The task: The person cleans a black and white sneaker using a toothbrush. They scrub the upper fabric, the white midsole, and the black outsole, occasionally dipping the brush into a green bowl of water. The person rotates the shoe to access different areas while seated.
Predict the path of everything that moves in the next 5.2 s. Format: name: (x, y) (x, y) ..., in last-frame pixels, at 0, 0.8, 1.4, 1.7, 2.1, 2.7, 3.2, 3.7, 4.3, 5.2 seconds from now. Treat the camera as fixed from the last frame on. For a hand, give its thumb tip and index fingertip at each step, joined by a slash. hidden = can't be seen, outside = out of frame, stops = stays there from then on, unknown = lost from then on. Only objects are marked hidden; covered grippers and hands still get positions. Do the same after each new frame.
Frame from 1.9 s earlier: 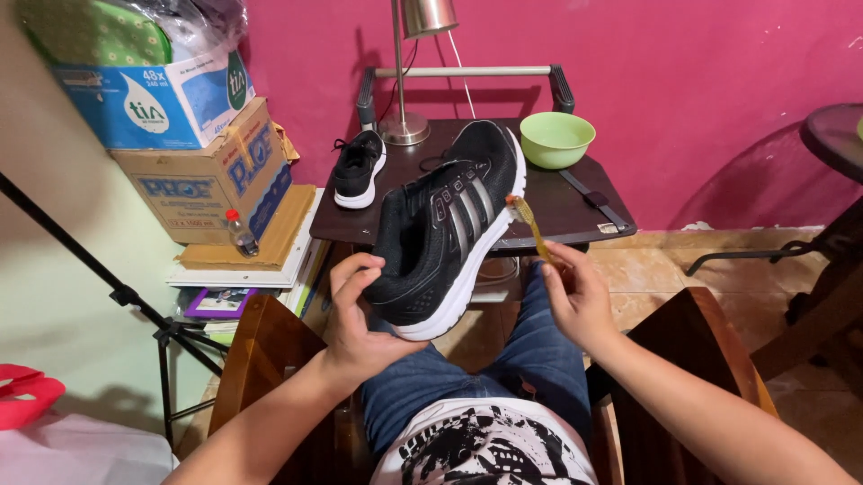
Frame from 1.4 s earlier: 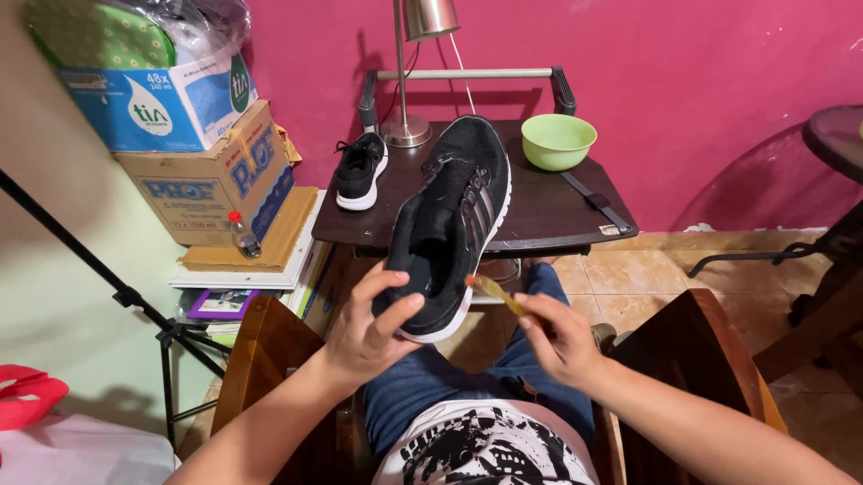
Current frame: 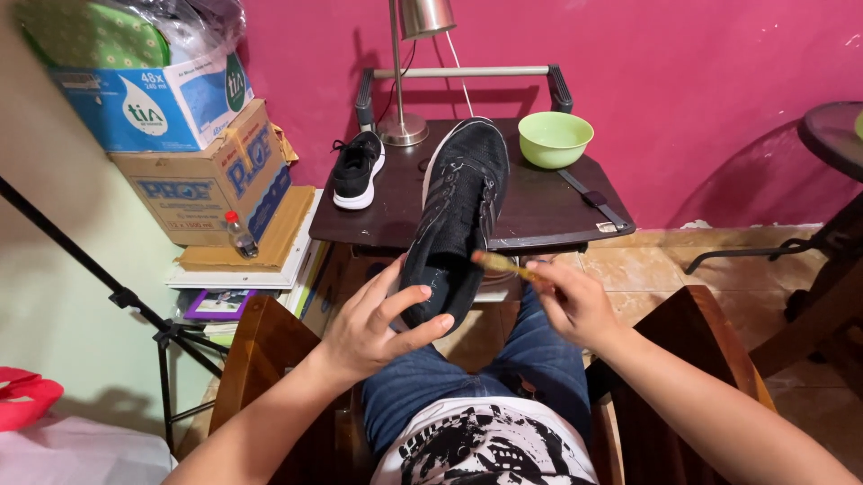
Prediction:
black sneaker with white sole and gray stripes: (456, 222) (465, 240) (451, 239) (443, 242) (438, 239) (439, 236) (443, 199) (461, 250) (452, 255) (444, 262)
yellow toothbrush: (512, 268) (547, 234) (532, 255) (541, 238) (529, 252) (513, 255) (507, 208) (479, 266) (485, 262) (533, 238)
left hand: (428, 322)/(454, 320) (436, 335)/(404, 307) (431, 323)/(377, 280) (428, 323)/(364, 258) (432, 326)/(353, 245) (432, 315)/(356, 238) (432, 254)/(361, 211) (421, 296)/(380, 270) (421, 299)/(373, 276) (381, 296)/(351, 260)
right hand: (541, 285)/(526, 268) (562, 266)/(560, 245) (544, 273)/(539, 255) (560, 264)/(553, 245) (544, 274)/(537, 254) (528, 281)/(523, 258) (518, 258)/(516, 230) (502, 307)/(494, 279) (504, 302)/(494, 275) (544, 278)/(542, 250)

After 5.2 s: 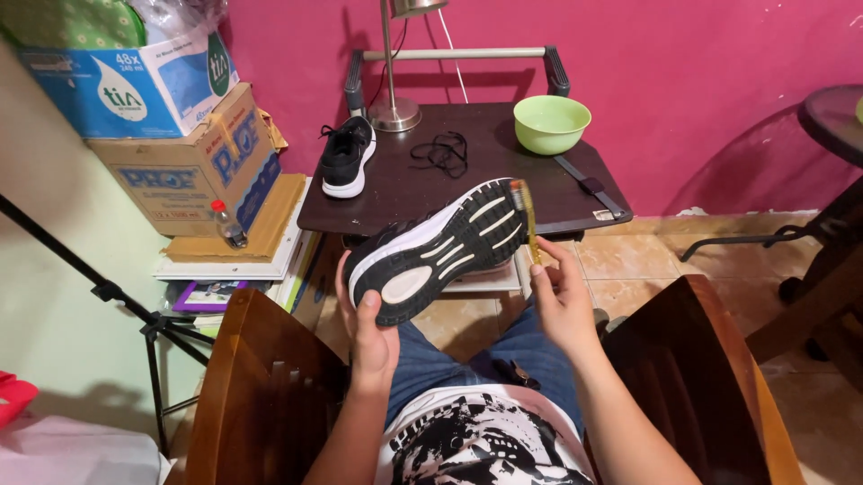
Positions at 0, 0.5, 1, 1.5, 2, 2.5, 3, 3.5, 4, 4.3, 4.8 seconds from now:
black sneaker with white sole and gray stripes: (438, 252) (448, 259) (443, 257) (442, 261) (444, 258) (444, 255) (449, 259) (439, 256) (425, 251) (417, 248) (418, 249)
yellow toothbrush: (530, 226) (506, 240) (533, 227) (538, 224) (515, 224) (506, 230) (505, 241) (501, 238) (489, 248) (491, 243) (500, 243)
left hand: (372, 288)/(341, 251) (374, 301)/(348, 257) (364, 303)/(360, 263) (357, 303)/(362, 264) (367, 298)/(369, 267) (368, 290)/(360, 260) (373, 287)/(361, 261) (370, 291)/(344, 253) (350, 282)/(331, 251) (337, 285)/(326, 251) (331, 284)/(332, 247)
right hand: (541, 268)/(539, 239) (521, 279)/(515, 251) (537, 272)/(540, 242) (543, 269)/(546, 239) (527, 270)/(524, 240) (521, 274)/(514, 245) (527, 274)/(515, 248) (523, 278)/(512, 252) (513, 288)/(502, 263) (514, 285)/(505, 260) (519, 285)/(510, 259)

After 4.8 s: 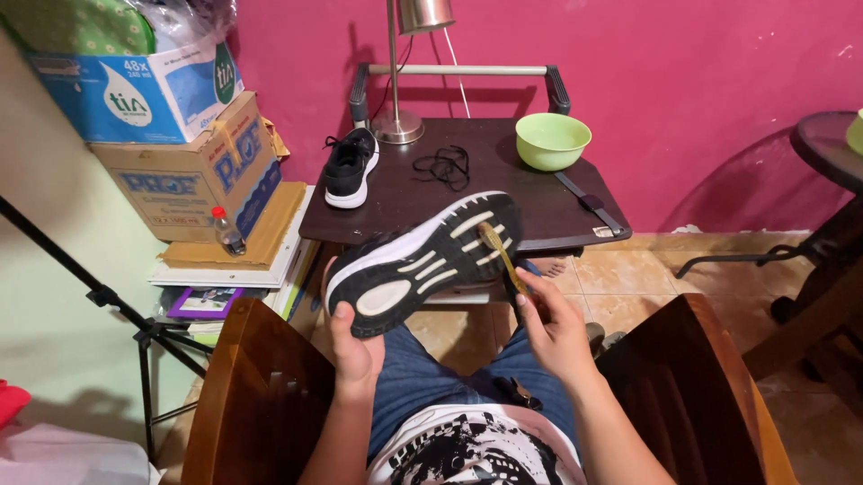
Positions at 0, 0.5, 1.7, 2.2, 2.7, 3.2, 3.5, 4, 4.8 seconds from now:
black sneaker with white sole and gray stripes: (423, 261) (438, 275) (444, 268) (451, 270) (444, 270) (447, 271) (450, 278) (456, 281) (457, 274)
yellow toothbrush: (504, 257) (515, 261) (456, 291) (446, 302) (467, 280) (464, 286) (465, 283) (473, 281) (479, 279)
left hand: (337, 295)/(338, 257) (359, 303)/(345, 256) (405, 307)/(366, 280) (418, 309)/(376, 278) (416, 303)/(365, 278) (418, 304)/(375, 272) (441, 318)/(386, 269) (448, 327)/(389, 272) (438, 318)/(381, 272)
right hand: (522, 299)/(514, 274) (526, 301)/(521, 275) (479, 333)/(471, 308) (470, 341)/(461, 312) (493, 323)/(481, 295) (492, 325)/(480, 298) (491, 326)/(481, 298) (503, 322)/(490, 298) (502, 322)/(490, 295)

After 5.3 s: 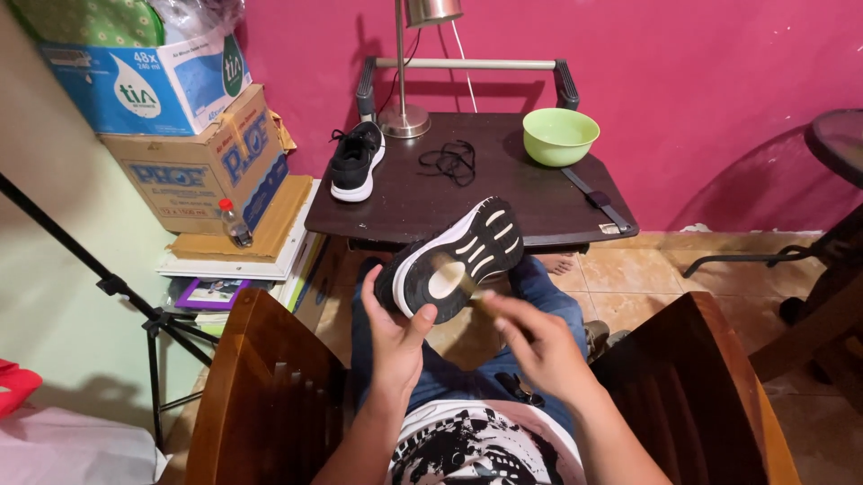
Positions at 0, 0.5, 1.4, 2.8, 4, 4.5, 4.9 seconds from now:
yellow toothbrush: (467, 284) (468, 296) (508, 251) (472, 272) (472, 278) (478, 273) (459, 288)
left hand: (429, 308)/(379, 268) (435, 305)/(380, 268) (433, 308)/(376, 267) (396, 305)/(348, 256) (410, 310)/(364, 257) (430, 318)/(368, 262) (434, 314)/(366, 264)
right hand: (500, 325)/(485, 298) (502, 328)/(481, 308) (526, 298)/(518, 271) (491, 310)/(484, 282) (494, 319)/(484, 290) (497, 317)/(487, 290) (482, 317)/(469, 292)

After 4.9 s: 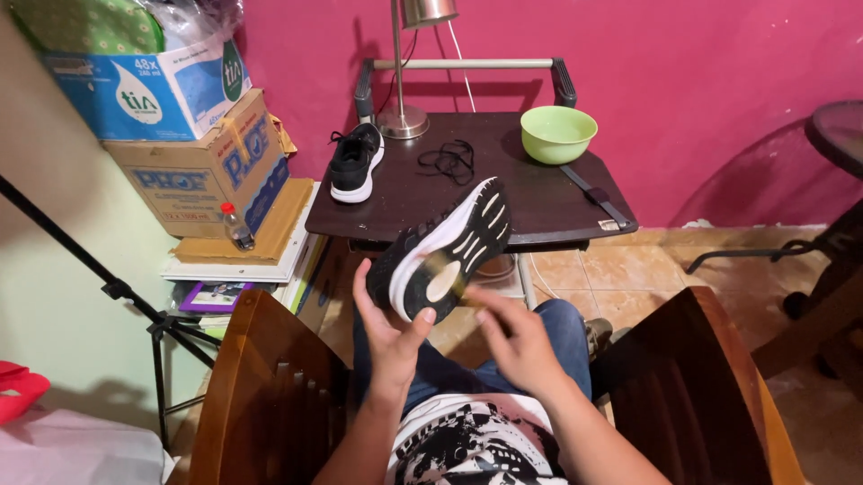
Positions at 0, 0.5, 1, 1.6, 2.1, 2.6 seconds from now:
black sneaker with white sole and gray stripes: (441, 252) (429, 240) (433, 241) (453, 259) (446, 263) (500, 253)
yellow toothbrush: (457, 286) (502, 242) (496, 256) (473, 286) (460, 294) (555, 242)
left hand: (433, 312)/(365, 263) (439, 327)/(362, 258) (439, 328)/(370, 255) (444, 339)/(406, 257) (443, 329)/(410, 253) (491, 342)/(441, 312)
right hand: (480, 313)/(467, 290) (525, 278)/(513, 255) (526, 284)/(512, 260) (512, 297)/(492, 281) (492, 308)/(482, 300) (528, 300)/(520, 253)

